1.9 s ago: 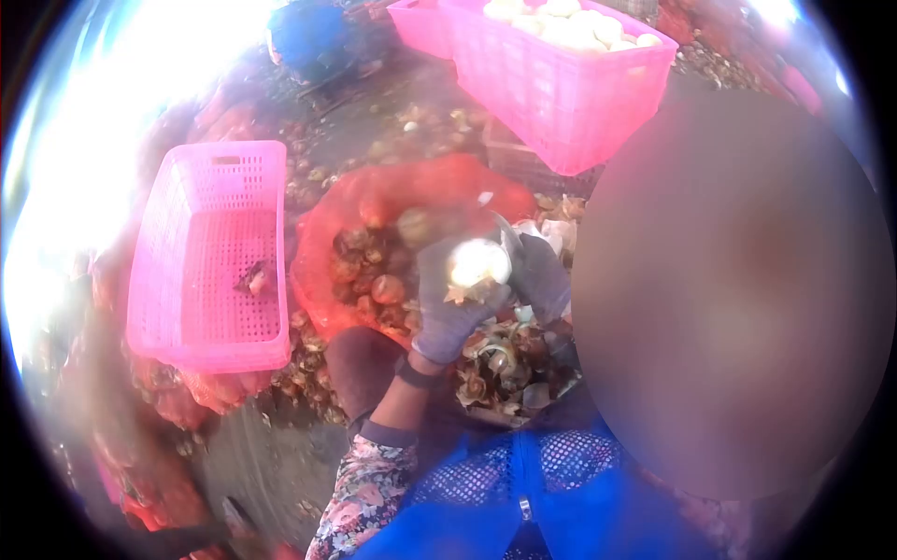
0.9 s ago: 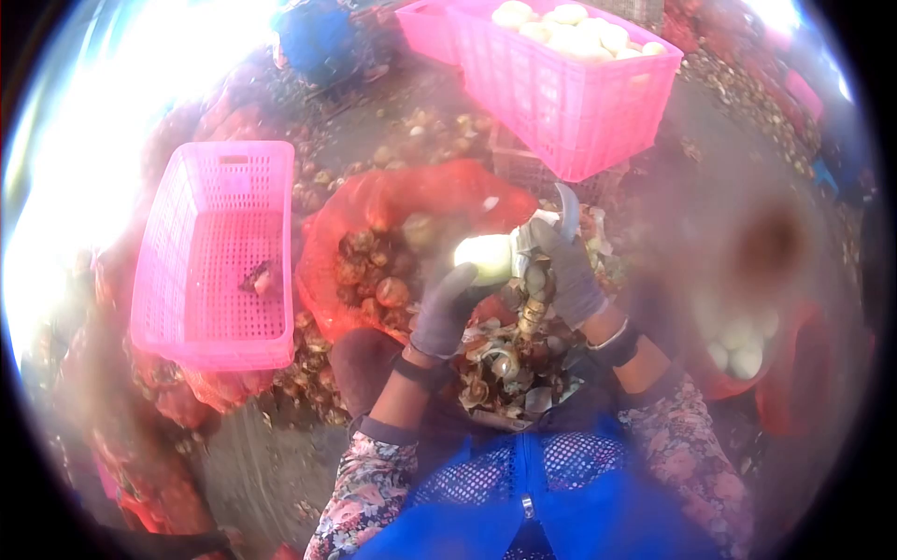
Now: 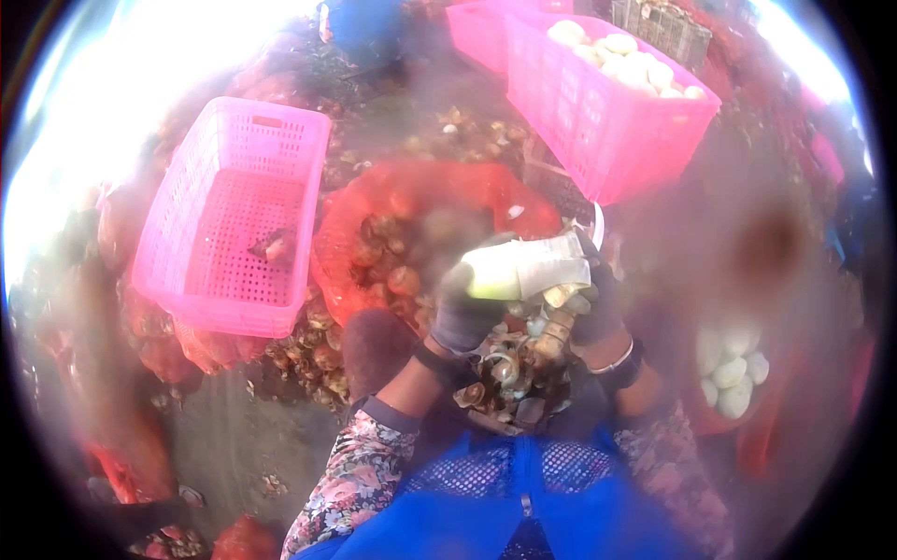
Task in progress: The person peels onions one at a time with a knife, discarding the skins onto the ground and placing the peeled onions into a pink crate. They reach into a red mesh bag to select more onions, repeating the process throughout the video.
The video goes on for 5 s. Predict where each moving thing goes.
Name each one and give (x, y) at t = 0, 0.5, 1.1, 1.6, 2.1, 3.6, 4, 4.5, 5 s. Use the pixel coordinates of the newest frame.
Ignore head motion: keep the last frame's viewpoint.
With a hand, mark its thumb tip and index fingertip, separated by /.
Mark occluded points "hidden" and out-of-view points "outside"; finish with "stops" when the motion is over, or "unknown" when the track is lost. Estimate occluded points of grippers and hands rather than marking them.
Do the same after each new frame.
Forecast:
curved knife with wooden handle: (591, 249) (585, 253) hidden hidden hidden (443, 251) (496, 205) (572, 236) (549, 268)
pale greenish onion: (492, 272) (511, 271) (452, 243) (591, 254) hidden hidden hidden hidden hidden
round yellow onion: hidden hidden hidden hidden hidden (420, 263) (455, 218) (492, 245) (501, 263)
left hand: (462, 265)/(512, 242) (514, 268)/(539, 254) (427, 232)/(468, 220) (488, 260)/(492, 231) (478, 238)/(487, 219) (322, 240)/(347, 223) (438, 227)/(462, 223) (521, 269)/(482, 215) (521, 298)/(494, 232)
right hand: (579, 237)/(548, 247) (572, 241)/(548, 255) (564, 248)/(575, 229) (633, 249)/(583, 260) (618, 246)/(616, 232) (419, 253)/(424, 248) (472, 221)/(475, 196) (552, 267)/(544, 230) (544, 283)/(523, 243)

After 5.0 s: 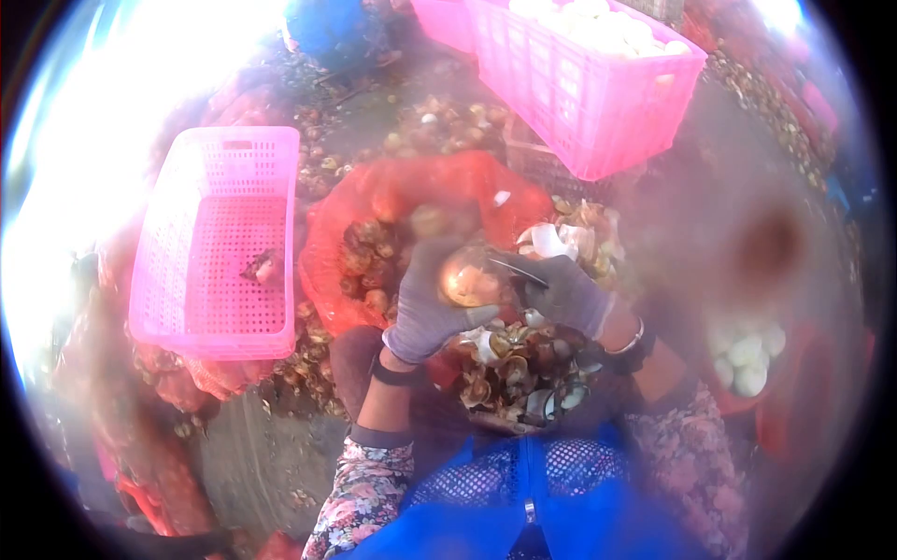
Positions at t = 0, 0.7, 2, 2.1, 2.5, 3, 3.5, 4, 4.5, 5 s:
curved knife with wooden handle: (524, 273) (516, 267) (513, 272) (518, 271) (532, 270) (562, 242) (557, 230) (540, 237) (524, 243) (509, 268)
round yellow onion: (469, 277) (469, 258) (473, 281) (470, 284) (461, 283) (483, 299) (476, 267) (414, 262) (473, 257) (463, 266)
left hand: (496, 311)/(458, 245) (504, 278)/(456, 227) (462, 279)/(480, 249) (459, 286)/(479, 245) (433, 266)/(469, 245) (462, 301)/(496, 266) (463, 257)/(487, 239) (363, 263)/(430, 232) (488, 268)/(464, 223) (499, 280)/(457, 235)
right hand: (522, 289)/(492, 251) (502, 275)/(491, 236) (500, 286)/(482, 265) (504, 299)/(485, 284) (513, 291)/(502, 268) (534, 254)/(513, 256) (523, 251)/(512, 248) (585, 203)/(576, 191) (512, 260)/(500, 245) (508, 285)/(494, 252)

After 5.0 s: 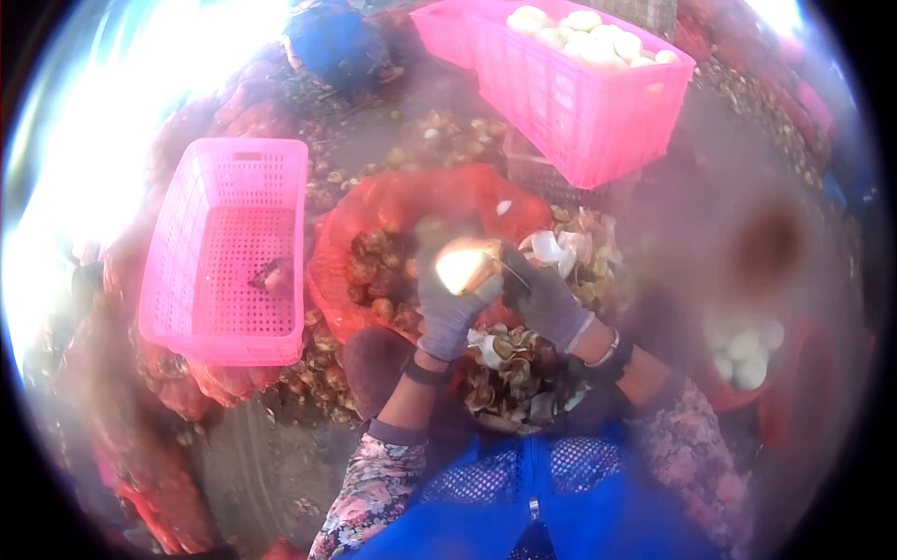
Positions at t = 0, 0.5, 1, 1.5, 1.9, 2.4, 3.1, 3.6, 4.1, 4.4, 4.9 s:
curved knife with wooden handle: (510, 272) (518, 262) (535, 251) (556, 239) (580, 231) (551, 256) (571, 234) (547, 243) (567, 237) (582, 233) (536, 251)
round yellow onion: (467, 267) (490, 280) (472, 294) (497, 288) (498, 285) (490, 281) (475, 259) (478, 271) (473, 267) (463, 265) (425, 254)
left hand: (501, 280)/(461, 239) (484, 278)/(506, 257) (466, 312)/(502, 265) (490, 276)/(522, 262) (515, 309)/(508, 248) (503, 299)/(490, 246) (482, 270)/(483, 239) (496, 279)/(472, 242) (467, 273)/(483, 249) (470, 262)/(475, 246) (440, 250)/(434, 232)
right hand: (509, 287)/(496, 256) (507, 262)/(495, 242) (532, 282)/(509, 251) (524, 251)/(521, 258) (571, 213)/(564, 231) (519, 263)/(522, 247) (538, 236)/(533, 250) (510, 253)/(513, 230) (541, 236)/(536, 240) (546, 233)/(545, 234) (580, 209)/(581, 210)

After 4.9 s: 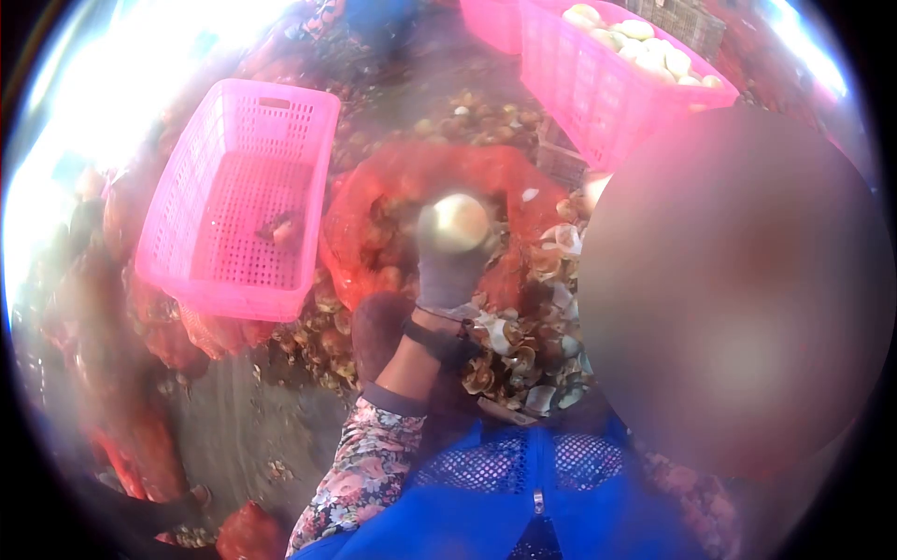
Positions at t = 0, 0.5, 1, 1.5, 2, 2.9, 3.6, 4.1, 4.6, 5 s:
curved knife with wooden handle: (576, 240) (528, 249) (571, 233) (616, 216) (593, 235) (535, 251) (596, 213) (576, 226) (662, 271) (724, 311)
round yellow onion: (458, 224) (496, 229) (527, 244) (511, 235) (514, 240) (504, 230) (503, 231) (491, 229) (522, 245) (767, 248)
left hand: (477, 222)/(468, 203) (492, 230)/(508, 218) (534, 253)/(516, 217) (527, 252)/(500, 203) (537, 264)/(505, 206) (513, 250)/(506, 207) (504, 242)/(515, 214) (476, 222)/(507, 208) (498, 247)/(517, 234) (524, 256)/(552, 235)
right hand: (628, 206)/(629, 207) (527, 256)/(527, 207) (538, 244)/(536, 213) (574, 221)/(571, 205) (557, 237)/(558, 224) (540, 250)/(533, 212) (570, 235)/(561, 213) (549, 244)/(566, 198) (515, 289)/(551, 214) (772, 276)/(747, 260)

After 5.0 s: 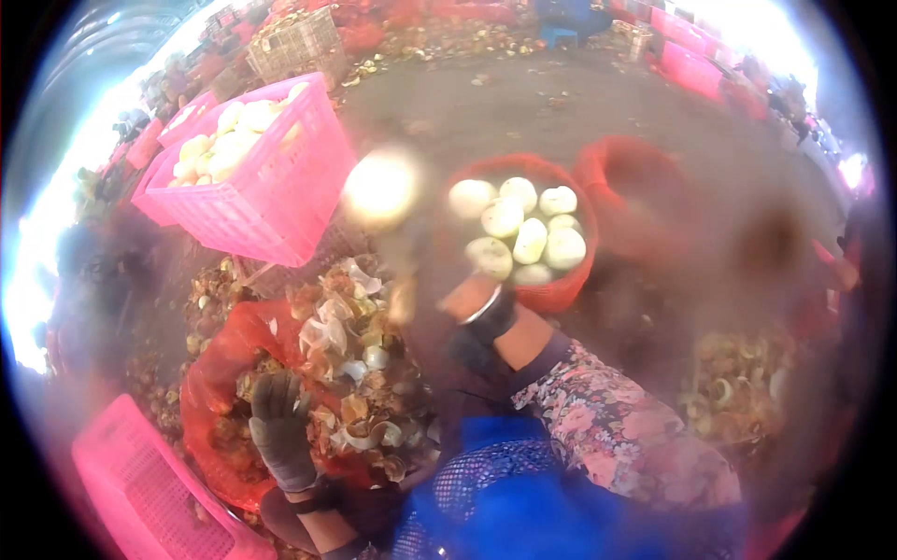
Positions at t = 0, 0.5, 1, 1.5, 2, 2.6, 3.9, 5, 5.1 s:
curved knife with wooden handle: (402, 280) (304, 297) hidden hidden hidden (218, 372) (281, 399) (277, 403) (278, 382)
orange-skinned onion: hidden hidden hidden hidden hidden (191, 441) (233, 424) (252, 446) (245, 443)
left hand: (254, 417)/(264, 375) (177, 440)/(178, 398) (219, 492)/(218, 479) (304, 518)/(295, 519) (258, 478)/(245, 482) (215, 457)/(166, 418) (268, 422)/(198, 399) (212, 461)/(248, 399) (205, 453)/(237, 402)
right hand: (412, 198)/(378, 219) (307, 323)/(289, 306) (306, 350)/(289, 354) (302, 348)/(291, 352) (282, 369)/(277, 373) (232, 403)/(223, 400) (291, 412)/(244, 385) (282, 425)/(261, 413) (280, 423)/(248, 394)

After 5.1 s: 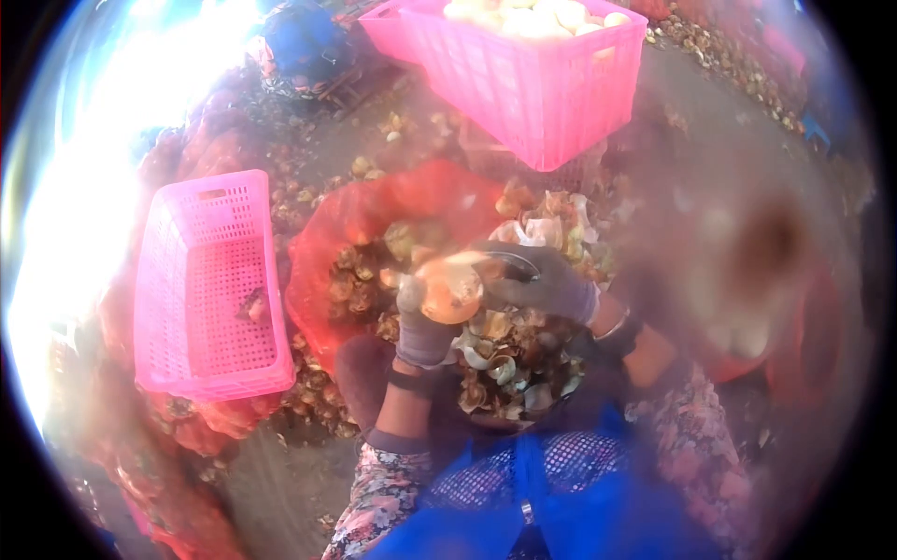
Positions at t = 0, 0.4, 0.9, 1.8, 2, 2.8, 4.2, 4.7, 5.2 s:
curved knife with wooden handle: (513, 262) (541, 225) (526, 243) (502, 270) (501, 275) hidden (502, 286) (502, 275) (502, 263)
orange-skinned onion: (448, 290) (467, 294) (440, 279) (452, 269) (456, 277) (468, 295) (462, 283) (482, 293) (450, 268)
left hand: (412, 279)/(456, 254) (452, 283)/(467, 268) (401, 276)/(450, 256) (482, 283)/(441, 244) (485, 288)/(437, 251) (453, 303)/(481, 264) (473, 296)/(451, 246) (501, 312)/(463, 244) (467, 287)/(436, 240)
right hand: (491, 291)/(476, 254) (510, 252)/(502, 261) (534, 219)/(520, 223) (496, 285)/(480, 241) (499, 288)/(481, 252) (487, 285)/(465, 255) (489, 283)/(475, 257) (501, 296)/(489, 266) (497, 277)/(488, 229)

